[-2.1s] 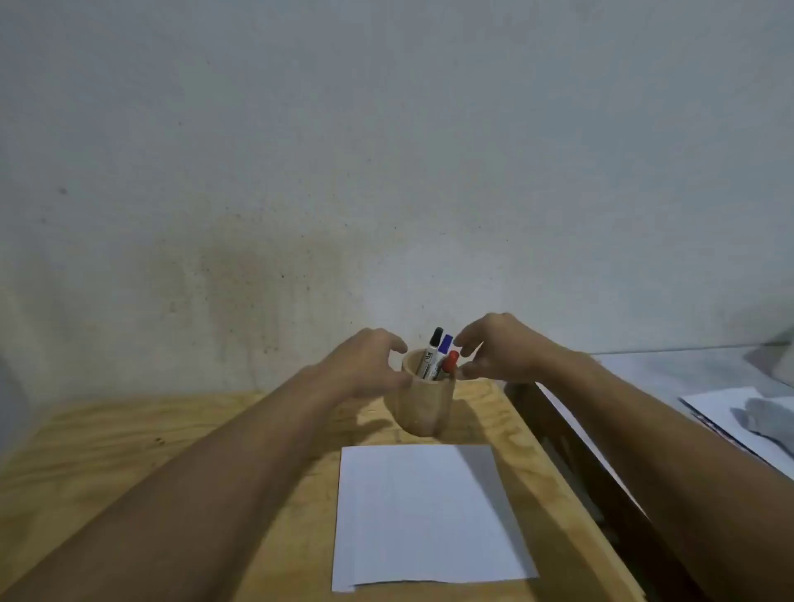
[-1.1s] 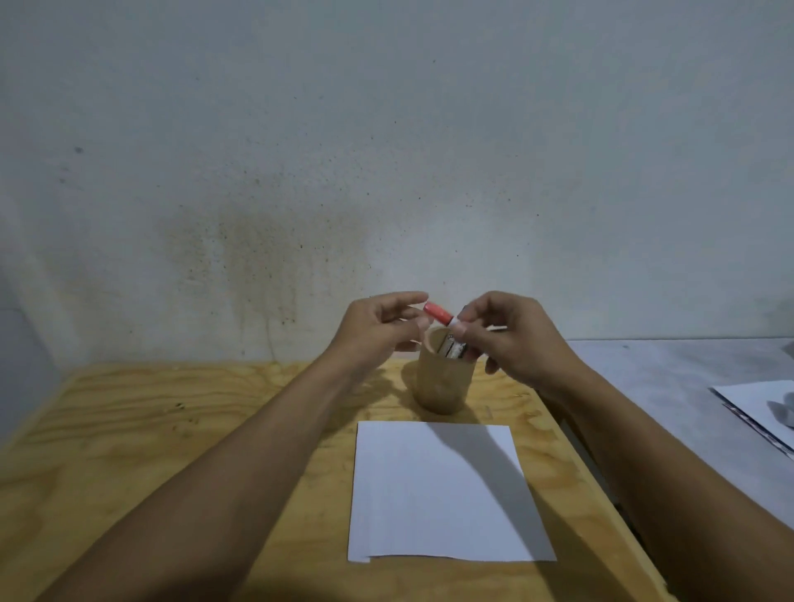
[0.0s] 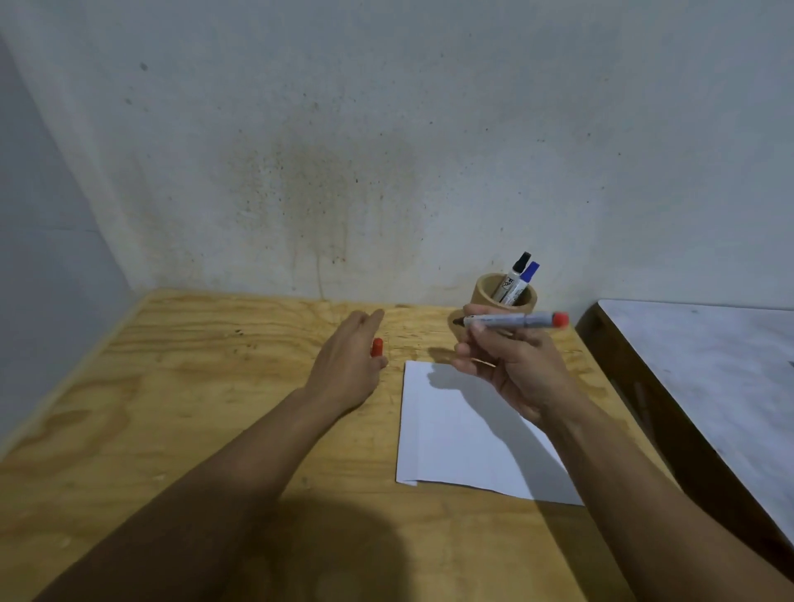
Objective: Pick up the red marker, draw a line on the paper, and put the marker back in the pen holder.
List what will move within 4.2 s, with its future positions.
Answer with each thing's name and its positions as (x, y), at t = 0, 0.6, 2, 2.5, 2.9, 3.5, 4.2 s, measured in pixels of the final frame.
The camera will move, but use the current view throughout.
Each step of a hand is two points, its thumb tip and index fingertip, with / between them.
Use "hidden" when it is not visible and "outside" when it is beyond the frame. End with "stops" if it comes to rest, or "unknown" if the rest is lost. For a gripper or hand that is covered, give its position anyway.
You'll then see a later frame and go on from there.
red marker: (511, 320) (458, 338) (455, 350) (453, 351) (453, 352) (492, 329) (526, 317)
red marker cap: (377, 348) (377, 350) (377, 350) (377, 350) (377, 350) (406, 337) (447, 319)
left hand: (384, 355)/(381, 312) (425, 422)/(411, 384) (423, 418)/(406, 376) (423, 418)/(406, 378) (424, 419)/(405, 377) (387, 343)/(393, 340) (435, 319)/(437, 313)
right hand: (469, 327)/(460, 313) (422, 357)/(430, 352) (419, 367)/(425, 363) (416, 366)/(424, 364) (418, 368)/(427, 367) (466, 327)/(467, 323) (494, 312)/(503, 314)

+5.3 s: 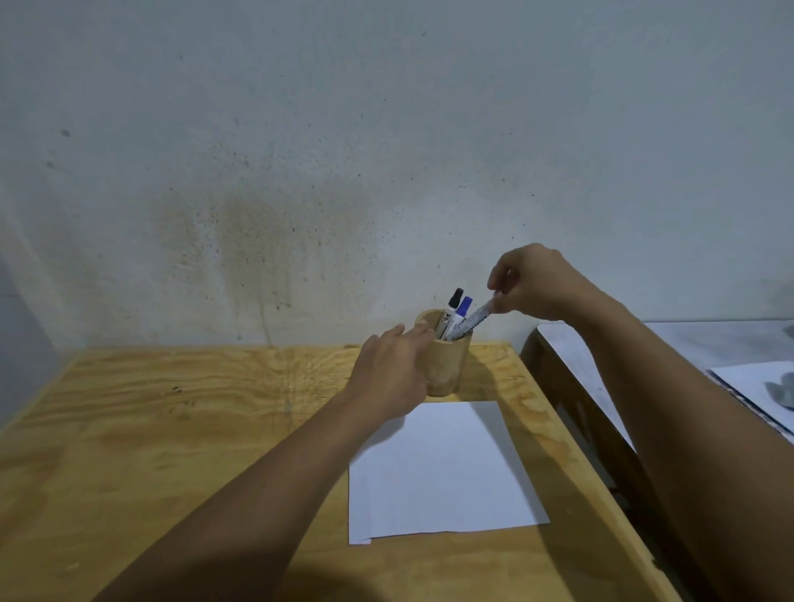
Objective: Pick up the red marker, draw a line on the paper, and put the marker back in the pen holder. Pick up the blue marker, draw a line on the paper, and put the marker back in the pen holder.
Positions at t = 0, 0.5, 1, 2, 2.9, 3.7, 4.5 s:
red marker: (473, 321) (461, 325) stops
blue marker: (454, 324) (454, 324) (461, 297) (421, 358) (421, 347) (400, 390) (397, 394)
blue marker cap: (464, 305) (464, 305) (479, 259) (389, 346) (315, 396) stops
left hand: (412, 373)/(435, 333) (416, 378)/(432, 330) (415, 376)/(433, 325) (378, 343)/(385, 336) (339, 403)/(323, 371) (364, 443)/(352, 415) (365, 443)/(353, 415)
right hand: (487, 306)/(490, 291) (464, 315)/(472, 302) (470, 267)/(475, 265) (407, 358)/(414, 342) (393, 358)/(385, 360) (373, 408)/(375, 404) (369, 414)/(372, 411)

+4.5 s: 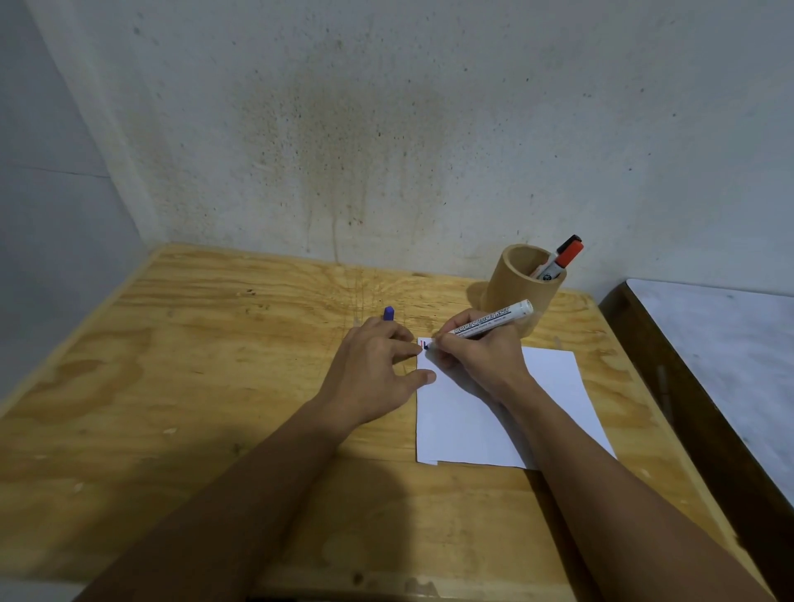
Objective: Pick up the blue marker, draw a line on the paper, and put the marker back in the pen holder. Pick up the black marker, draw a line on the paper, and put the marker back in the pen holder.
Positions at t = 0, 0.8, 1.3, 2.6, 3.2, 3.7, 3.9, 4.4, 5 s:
blue marker: (484, 324) (515, 292) (542, 279) (550, 257) stops
black marker: (547, 263) (547, 263) (547, 263) hidden (538, 261) (632, 190) (594, 262) (529, 314) (503, 319)
blue marker cap: (388, 313) (415, 308) (464, 286) (572, 226) (563, 237) stops
black marker cap: (568, 243) (568, 243) (568, 243) hidden hidden (611, 111) (532, 206) (472, 270) (419, 288)
left hand: (435, 370)/(423, 341) (404, 305)/(410, 297) (454, 289)/(455, 283) (490, 293)/(516, 260) (486, 297)/(517, 258) (510, 269)/(510, 216) (521, 220)/(527, 192) (463, 266)/(470, 261) (384, 313)/(394, 307)
right hand: (440, 342)/(444, 341) (481, 290)/(484, 287) (502, 277)/(501, 279) (532, 236)/(551, 232) (549, 248)/(547, 230) (621, 135)/(620, 120) (559, 215)/(553, 212) (488, 276)/(510, 296) (497, 293)/(479, 287)

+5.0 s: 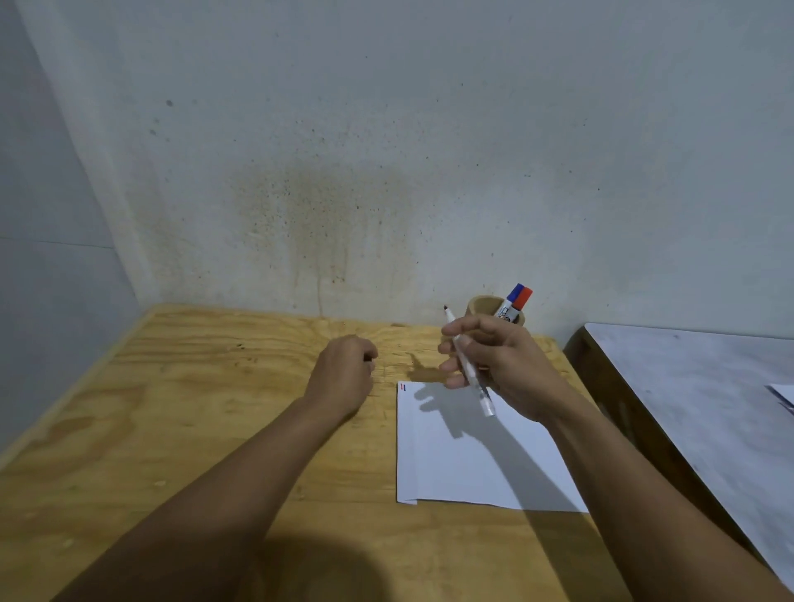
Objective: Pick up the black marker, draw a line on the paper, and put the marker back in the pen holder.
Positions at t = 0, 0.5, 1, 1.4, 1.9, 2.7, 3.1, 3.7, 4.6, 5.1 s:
black marker: (469, 362) (483, 329) (458, 364) (458, 367) (457, 368) (474, 359) (504, 340) (492, 308) (514, 294) (544, 285)
black marker cap: (395, 338) (364, 350) (377, 337) (377, 337) (377, 337) (377, 337) (380, 336) (419, 331) (441, 318) (483, 318)
left hand: (364, 362)/(374, 355) (394, 395)/(387, 376) (410, 421)/(401, 391) (410, 418)/(400, 389) (411, 418)/(400, 389) (411, 409)/(400, 384) (367, 346)/(382, 333) (417, 342)/(422, 327) (435, 324)/(440, 313) (464, 337)/(454, 319)
right hand: (462, 340)/(446, 335) (454, 330)/(445, 329) (422, 382)/(429, 381) (420, 380)/(426, 379) (418, 380)/(424, 378) (431, 366)/(440, 364) (469, 341)/(468, 338) (458, 310)/(466, 315) (475, 300)/(479, 303) (511, 289)/(501, 300)

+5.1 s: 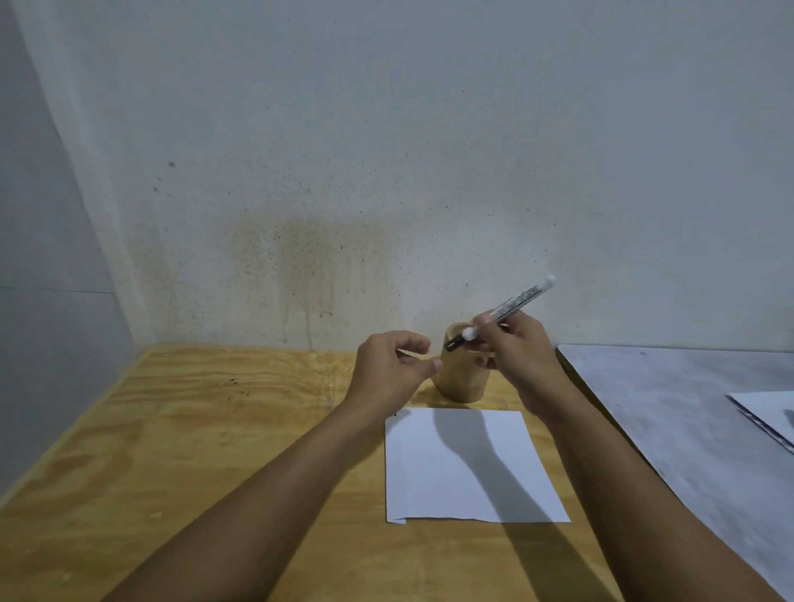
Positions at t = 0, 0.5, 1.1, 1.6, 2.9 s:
black marker: (504, 310) (496, 307) (472, 322) (467, 330) (468, 332)
black marker cap: (454, 343) (469, 321) (485, 299) (476, 309) (477, 312)
left hand: (439, 361)/(430, 345) (451, 360)/(450, 329) (461, 342)/(449, 328) (460, 347)/(447, 327) (398, 515)/(379, 444)
right hand: (479, 316)/(471, 326) (509, 293)/(512, 298) (477, 305)/(486, 293) (489, 310)/(480, 301) (471, 477)/(470, 441)

